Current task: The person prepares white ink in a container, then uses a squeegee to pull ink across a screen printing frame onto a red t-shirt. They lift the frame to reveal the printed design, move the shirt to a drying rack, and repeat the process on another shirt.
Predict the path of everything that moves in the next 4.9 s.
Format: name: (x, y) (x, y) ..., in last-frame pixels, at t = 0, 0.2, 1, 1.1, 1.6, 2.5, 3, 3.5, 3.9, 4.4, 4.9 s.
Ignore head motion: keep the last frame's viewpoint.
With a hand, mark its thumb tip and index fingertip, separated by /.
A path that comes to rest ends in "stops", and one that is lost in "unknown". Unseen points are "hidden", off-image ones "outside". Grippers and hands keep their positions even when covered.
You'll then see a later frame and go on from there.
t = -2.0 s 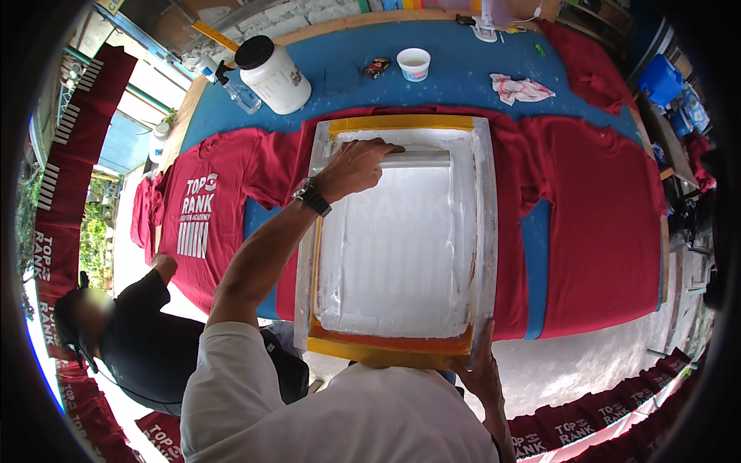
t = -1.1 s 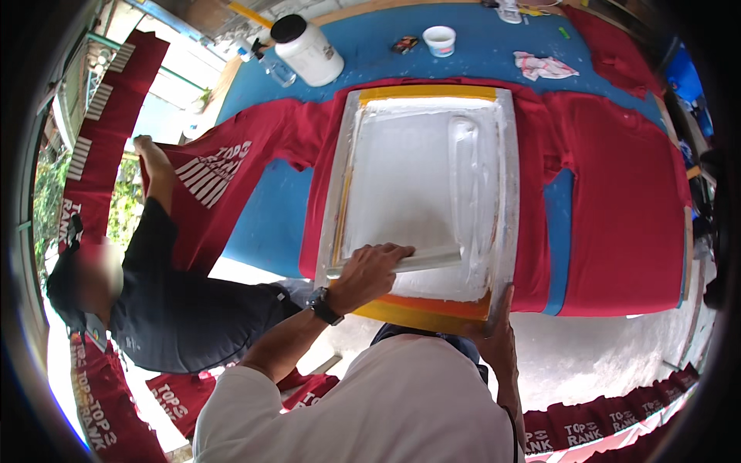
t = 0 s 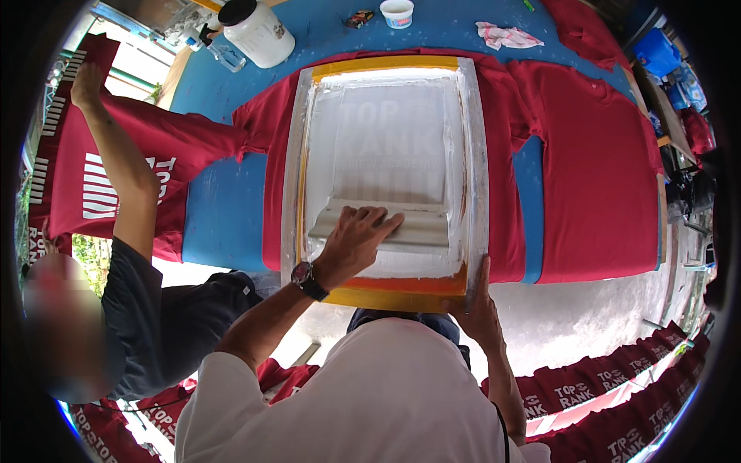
metal squeegee: (380, 226) (378, 265) (370, 256) (367, 230) (368, 95) (369, 267) (374, 289) (365, 283) stops
yellow and silver screen printing frame: (386, 174) (383, 178) (379, 181) (382, 177) (386, 174) (383, 179) (381, 179) (383, 175) (381, 173) (373, 173) (376, 148)
left hand: (373, 236)/(398, 216) (368, 280)/(397, 251) (364, 247)/(391, 223) (360, 224)/(389, 200) (363, 102)/(386, 86) (365, 262)/(392, 239) (377, 297)/(394, 266) (333, 277)/(311, 249) (291, 246)/(293, 253) (270, 239)/(282, 252) (243, 236)/(261, 243)
right hand: (447, 305)/(489, 259) (446, 303)/(489, 257) (446, 295)/(492, 250) (447, 296)/(491, 251) (446, 301)/(492, 256) (446, 296)/(491, 252) (447, 297)/(491, 251) (466, 282)/(494, 247) (483, 266)/(493, 251) (510, 256)/(509, 252) (519, 249)/(511, 244)

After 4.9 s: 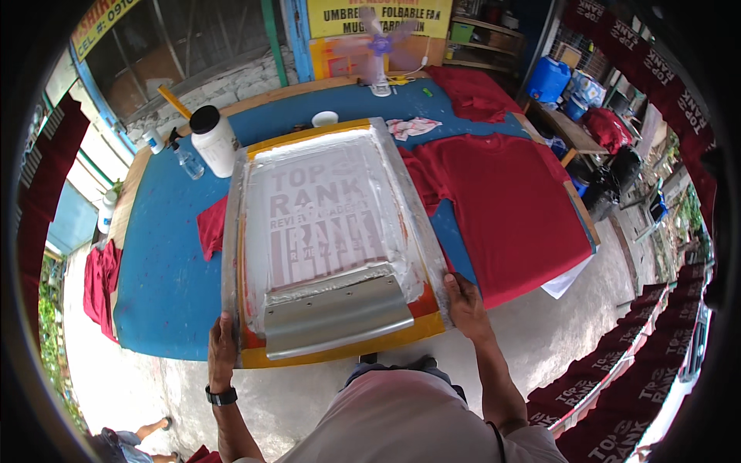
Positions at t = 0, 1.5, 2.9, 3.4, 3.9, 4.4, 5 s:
yellow and silver screen printing frame: (324, 229) (523, 213) (520, 214) (515, 216) (516, 215) (515, 216) (501, 220)
left hand: (224, 312)/(237, 324) (480, 276)/(466, 286) (528, 244)/(519, 232) (525, 244)/(521, 232) (527, 238)/(525, 228) (524, 242)/(525, 231) (448, 229)/(441, 217)
right hand: (449, 276)/(444, 279) (582, 245)/(572, 250) (572, 261)/(567, 252) stops

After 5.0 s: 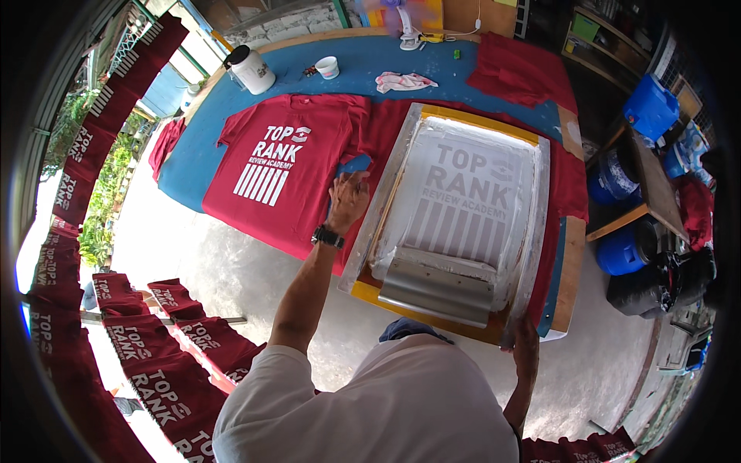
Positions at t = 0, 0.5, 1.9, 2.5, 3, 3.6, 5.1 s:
metal squeegee: (437, 292) (437, 292) (454, 244) (470, 145) (445, 224) (428, 290) hidden
yellow and silver screen printing frame: (455, 215) (456, 215) (458, 215) (456, 219) (454, 217) (459, 214) (386, 189)
red t-shirt: (278, 162) (278, 162) (278, 162) (278, 162) (278, 162) (278, 162) (255, 188)
left hand: (364, 187)/(367, 174) (398, 265)/(400, 233) (447, 251)/(471, 238) (465, 148)/(484, 142) (437, 235)/(461, 221) (440, 316)/(456, 287) (334, 282)/(329, 282)
right hand: (519, 322)/(521, 310) (514, 324)/(521, 310) (485, 334)/(526, 308) (486, 339)/(528, 314) (490, 331)/(530, 305) (515, 321)/(544, 286) (217, 206)/(214, 195)

